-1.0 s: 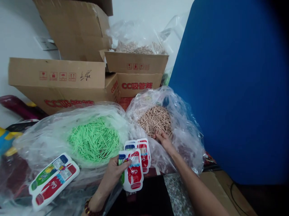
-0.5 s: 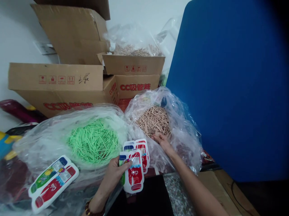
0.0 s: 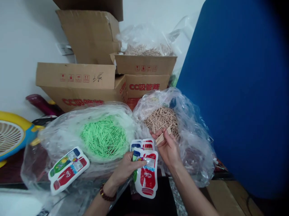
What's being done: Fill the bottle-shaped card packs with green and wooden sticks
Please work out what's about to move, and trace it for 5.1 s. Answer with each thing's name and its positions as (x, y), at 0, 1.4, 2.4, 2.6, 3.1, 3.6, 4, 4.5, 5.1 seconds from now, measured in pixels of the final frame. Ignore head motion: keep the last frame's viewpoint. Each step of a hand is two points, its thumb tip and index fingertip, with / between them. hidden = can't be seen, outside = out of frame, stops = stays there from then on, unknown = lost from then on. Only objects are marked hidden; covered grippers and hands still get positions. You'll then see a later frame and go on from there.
bottle-shaped card pack: (145, 172) (136, 175) (122, 158) (119, 157) (119, 156) (123, 172) (124, 177) (140, 163) (136, 153)
bunch of wooden sticks: (163, 136) (152, 143) (137, 145) (135, 145) (136, 144) (136, 152) (137, 155) hidden hidden
left hand: (147, 163)/(147, 162) (143, 164)/(143, 163) (134, 146)/(135, 145) (132, 146)/(131, 144) (129, 147)/(127, 143) (133, 151)/(133, 150) (132, 155)/(130, 153) (135, 154)/(131, 143) (131, 168)/(129, 150)
right hand: (165, 131)/(164, 130) (152, 138)/(151, 138) (140, 141)/(136, 136) (134, 150)/(133, 142) (134, 151)/(133, 145) (137, 156)/(137, 152) (134, 162)/(134, 154) (149, 156)/(151, 151) (139, 157)/(140, 145)

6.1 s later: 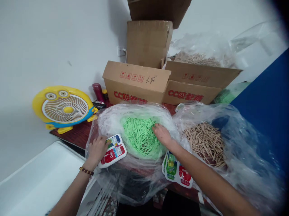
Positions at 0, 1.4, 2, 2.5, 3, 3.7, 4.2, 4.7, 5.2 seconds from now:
bottle-shaped card pack: (112, 150) hidden (114, 154) (119, 167) (127, 172) (140, 183) (152, 190) (155, 194) (155, 176)
bunch of green sticks: hidden (150, 139) (152, 144) (146, 149) (148, 147) (140, 155) (164, 149) (163, 156) (153, 153)
right hand: (156, 131)/(154, 132) (148, 139)/(146, 140) (150, 141)/(149, 141) (148, 152)/(145, 154) (147, 146)/(146, 147) (144, 159)/(140, 160) (166, 143)/(160, 142) (162, 153)/(158, 151) (156, 157)/(148, 144)

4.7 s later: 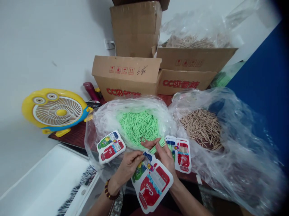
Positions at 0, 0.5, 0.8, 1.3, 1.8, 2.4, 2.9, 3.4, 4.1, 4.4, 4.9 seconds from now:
bottle-shaped card pack: (151, 182) (151, 165) (149, 163) (154, 156) (166, 157) (183, 170) (189, 172) (184, 170) (179, 169) stops
bunch of green sticks: (158, 146) (147, 144) (143, 151) (148, 147) (159, 148) hidden hidden hidden hidden hidden hidden
left hand: (143, 156)/(143, 163) (143, 149)/(144, 152) (142, 146)/(142, 150) (148, 150)/(149, 146) (162, 154)/(162, 150) (187, 160)/(181, 151) (193, 164)/(192, 165) (189, 162)/(187, 163) (181, 160)/(180, 161) stops
right hand: (156, 144)/(153, 142) (149, 147)/(142, 136) (150, 153)/(144, 136) (157, 145)/(152, 143) (169, 148)/(168, 148) (185, 155)/(186, 157) (193, 159)/(195, 164) (210, 134)/(209, 134) (205, 134)/(202, 133) (209, 134)/(205, 135) (204, 137)/(204, 136)

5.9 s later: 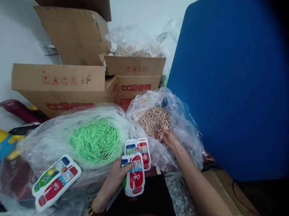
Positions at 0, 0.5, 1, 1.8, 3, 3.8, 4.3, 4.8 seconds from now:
bottle-shaped card pack: (133, 175) (135, 175) (136, 180) (133, 171) (120, 168) (115, 167) (118, 165) (132, 160)
bunch of wooden sticks: (162, 132) (159, 135) (149, 141) (141, 147) (132, 153) (129, 151) (130, 152) hidden
left hand: (135, 163)/(136, 164) (137, 164)/(139, 164) (141, 167)/(141, 167) (139, 161)/(139, 160) (127, 148)/(129, 151) (123, 147)/(122, 150) (125, 152)/(123, 149) (124, 161)/(119, 147)
right hand: (162, 128)/(162, 127) (159, 131)/(158, 131) (149, 139)/(148, 138) (141, 146)/(138, 144) (148, 125)/(145, 121) (127, 159)/(126, 150) (127, 159)/(127, 151) (142, 155)/(145, 144)

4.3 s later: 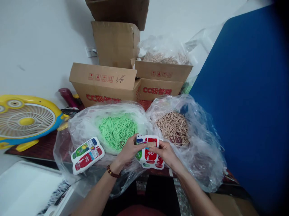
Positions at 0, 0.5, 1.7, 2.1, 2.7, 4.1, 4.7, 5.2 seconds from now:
bottle-shaped card pack: (147, 149) (151, 153) (154, 154) stops
bottle-shaped card pack: (88, 155) (88, 155) (88, 155) (89, 154) (87, 154) (84, 145) (95, 163) (117, 175)
bunch of green sticks: hidden hidden hidden hidden (122, 139) (125, 132) (122, 141) (126, 136)
left hand: (148, 144)/(145, 141) (142, 153)/(139, 140) (86, 144)/(86, 143) (85, 141)/(84, 142) (83, 141)/(82, 143) (73, 140)/(75, 138) (86, 153)/(88, 150) (111, 156)/(106, 162)
right hand: (150, 149)/(149, 144) (158, 152)/(161, 144) (128, 131)/(128, 132) (127, 130)/(128, 133) (120, 139)/(121, 139) (123, 132)/(124, 134) (120, 142)/(121, 142) (127, 132)/(127, 133)

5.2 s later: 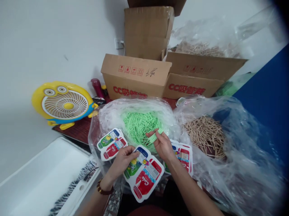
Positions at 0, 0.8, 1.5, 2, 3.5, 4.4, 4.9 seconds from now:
bottle-shaped card pack: (144, 173) (148, 170) (156, 172) (154, 163) (180, 163) (189, 172) (179, 170)
bunch of green sticks: (155, 136) (150, 142) (162, 143) (151, 143) (172, 152) hidden hidden
left hand: (139, 153)/(134, 158) (145, 150)/(140, 156) (149, 151)/(148, 156) (149, 146)/(148, 150) (177, 158)/(175, 157) (193, 167)/(192, 167) (186, 164)/(182, 165)
right hand: (157, 131)/(155, 132) (150, 144)/(152, 147) (160, 141)/(157, 140) (154, 151)/(149, 136) (183, 150)/(181, 153) (196, 159)/(194, 162) (193, 135)/(192, 136)

